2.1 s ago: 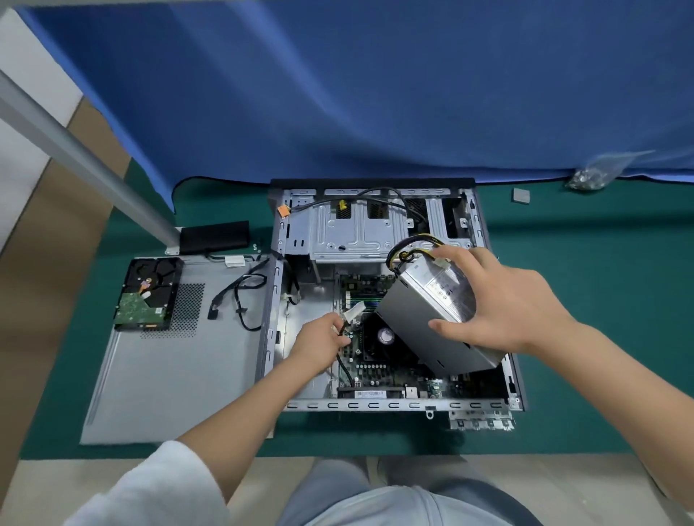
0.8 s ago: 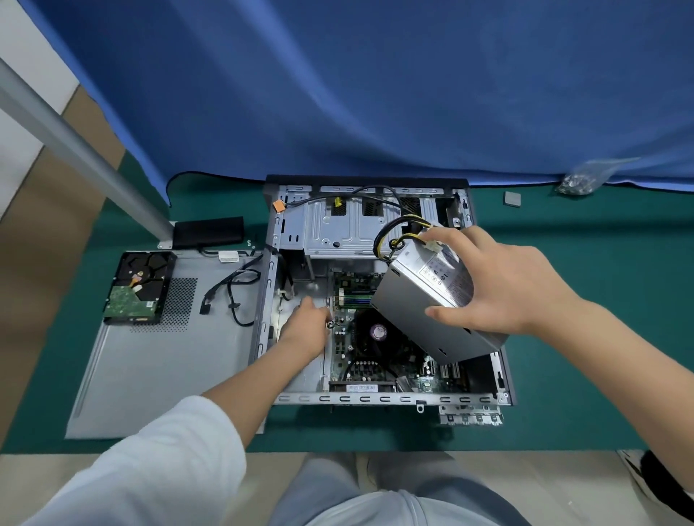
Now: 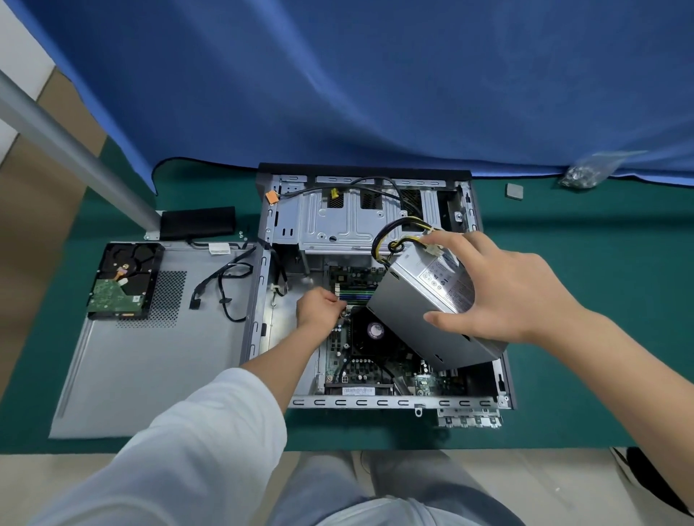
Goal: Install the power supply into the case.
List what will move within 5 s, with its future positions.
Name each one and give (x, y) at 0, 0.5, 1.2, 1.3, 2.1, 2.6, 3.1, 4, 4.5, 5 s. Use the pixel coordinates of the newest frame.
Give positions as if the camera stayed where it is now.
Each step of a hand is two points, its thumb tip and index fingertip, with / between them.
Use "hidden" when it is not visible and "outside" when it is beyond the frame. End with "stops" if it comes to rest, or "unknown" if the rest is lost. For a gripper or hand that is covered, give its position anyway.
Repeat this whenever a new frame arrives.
gray metal power supply: (432, 307) (423, 306) (391, 309) (374, 309) (325, 323) (309, 315) (305, 316) (301, 320) (309, 324) (305, 327)
left hand: (342, 299)/(335, 300) (340, 303)/(346, 301) (281, 263)/(241, 237) (303, 275)/(256, 244) (271, 233)/(259, 244) (270, 233)/(259, 245) (270, 232)/(261, 245) (306, 367)/(312, 276) (311, 375)/(322, 281) (316, 378)/(322, 305)
right hand: (425, 320)/(420, 241) (417, 318)/(413, 238) (390, 317)/(402, 235) (375, 316)/(391, 234) (330, 315)/(365, 264) (310, 303)/(350, 273) (276, 306)/(322, 276) (320, 285)/(315, 271) (328, 279)/(327, 274) (319, 276)/(327, 278)

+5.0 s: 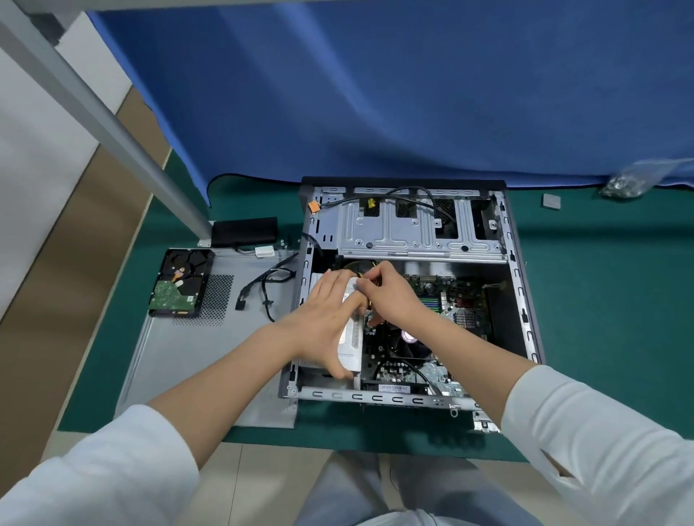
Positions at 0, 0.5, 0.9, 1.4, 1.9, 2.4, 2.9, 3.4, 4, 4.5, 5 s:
gray metal power supply: (343, 326) (335, 322) (335, 323) (342, 324) (342, 318) (335, 316) (335, 316) (337, 315) (332, 316) (331, 338) (332, 342)
left hand: (353, 375)/(359, 306) (328, 307)/(316, 288) (326, 303)/(316, 282) (347, 373)/(375, 279) (355, 363)/(366, 288) (325, 295)/(315, 281) (321, 293)/(314, 278) (332, 314)/(306, 280) (305, 274)/(313, 277) (304, 274)/(304, 277) (303, 275)/(308, 274)
right hand: (357, 278)/(364, 281) (342, 304)/(355, 277) (342, 307)/(353, 279) (379, 287)/(372, 279) (370, 286)/(363, 272) (346, 294)/(359, 271) (348, 292)/(356, 271) (336, 292)/(350, 276) (323, 283)/(339, 279) (318, 301)/(331, 295) (319, 312)/(322, 316)

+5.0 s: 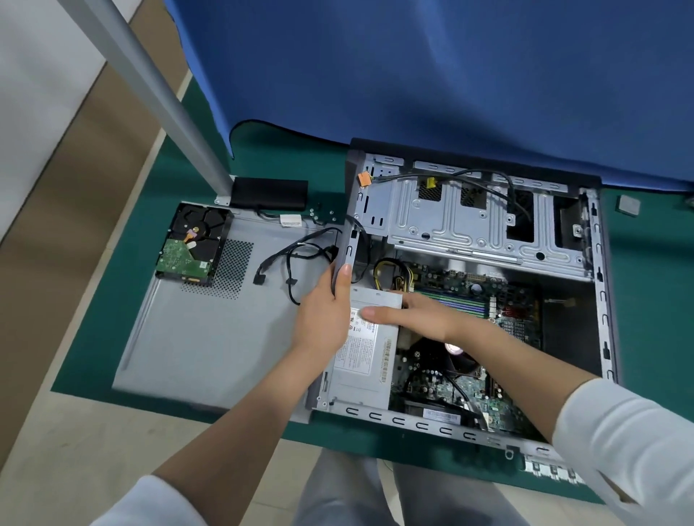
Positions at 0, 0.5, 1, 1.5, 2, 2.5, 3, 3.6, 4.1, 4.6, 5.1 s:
slim silver screwdriver: hidden hidden hidden hidden hidden hidden (478, 254) (450, 186) (418, 203) stops
left hand: (345, 265)/(346, 261) (343, 264)/(347, 266) (343, 266)/(343, 261) (345, 266)/(346, 263) (344, 264)/(344, 263) (344, 264)/(345, 264) (344, 264)/(343, 267) (340, 264)/(342, 266) (298, 195)/(305, 192) (308, 203)/(306, 204) (301, 203)/(304, 209)
right hand: (362, 314)/(359, 313) (370, 315)/(375, 325) (355, 315)/(352, 306) (357, 322)/(355, 319) (356, 319)/(366, 327) (374, 318)/(374, 288) (477, 253)/(482, 249) (449, 210)/(425, 195) (404, 223)/(399, 216) stops

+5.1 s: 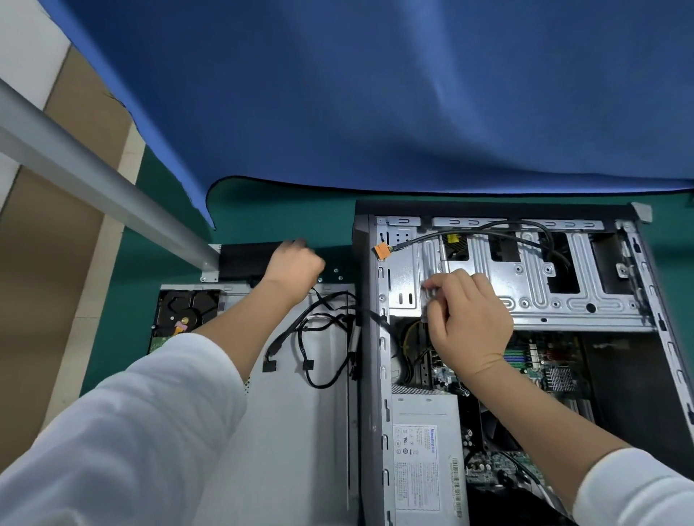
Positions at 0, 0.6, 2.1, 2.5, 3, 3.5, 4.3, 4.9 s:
slim silver screwdriver: (444, 268) (444, 268) (492, 468) outside outside outside outside outside
small silver screw: hidden hidden (457, 467) (459, 491) outside outside outside outside
left hand: (301, 267)/(304, 272) (315, 273)/(316, 272) (455, 461)/(457, 470) (450, 487)/(451, 480) outside outside outside outside
right hand: (438, 293)/(427, 286) (438, 294)/(425, 289) (478, 469)/(451, 447) outside/(505, 515) outside outside outside outside

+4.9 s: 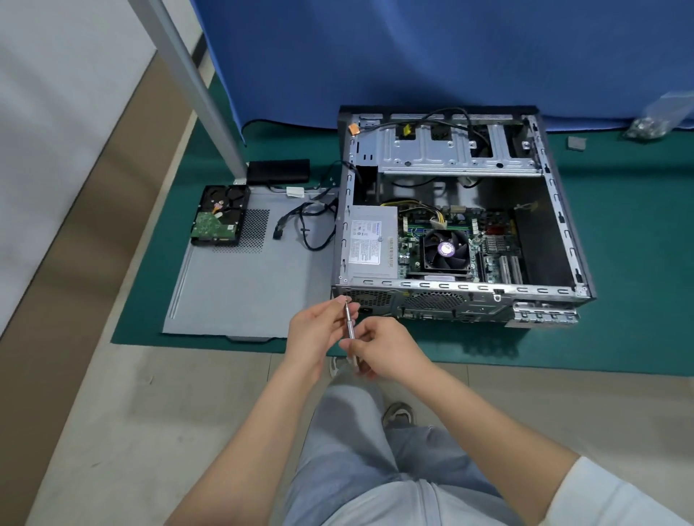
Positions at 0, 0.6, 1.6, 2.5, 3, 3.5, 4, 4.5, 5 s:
left hand: (344, 298)/(349, 301) (346, 292)/(355, 297) (353, 296)/(356, 298) (358, 295)/(354, 303) (360, 295)/(352, 300) (359, 299)/(358, 303) (354, 292)/(360, 303) stops
right hand: (341, 340)/(349, 346) (330, 338)/(352, 336) (341, 328)/(336, 329) (339, 326)/(335, 331) (338, 324)/(338, 334) (329, 332)/(337, 336) (346, 322)/(330, 331) (341, 324)/(342, 331) (334, 324)/(334, 330)

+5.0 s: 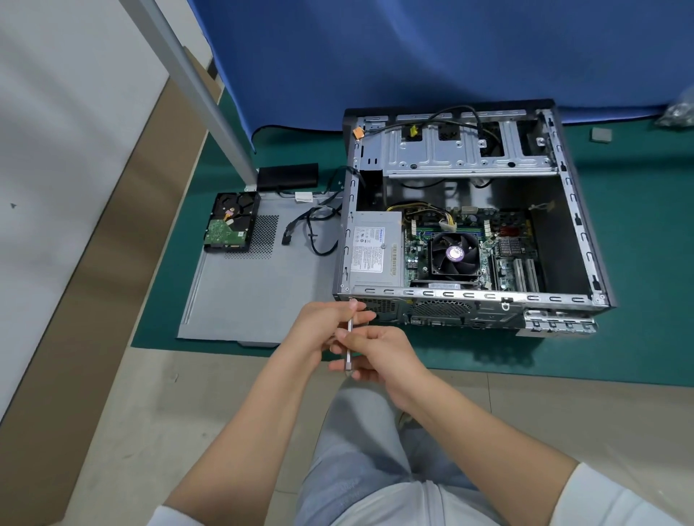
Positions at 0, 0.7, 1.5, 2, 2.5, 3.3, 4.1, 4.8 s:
slim silver screwdriver: (349, 338) (346, 339) (350, 331) (377, 335) (494, 254) (476, 267) (470, 277) (453, 293)
left hand: (356, 303)/(364, 307) (364, 306)/(359, 311) (347, 270)/(365, 305) (362, 298)/(372, 304) (434, 237)/(445, 239) (391, 242)/(391, 244) (416, 256)/(421, 258) (409, 284)/(403, 278)
right hand: (334, 334)/(335, 340) (343, 329)/(331, 339) (346, 327)/(337, 330) (368, 322)/(365, 336) (463, 233)/(445, 250) (466, 249)/(467, 269) (441, 268)/(453, 272) (435, 288)/(436, 290)

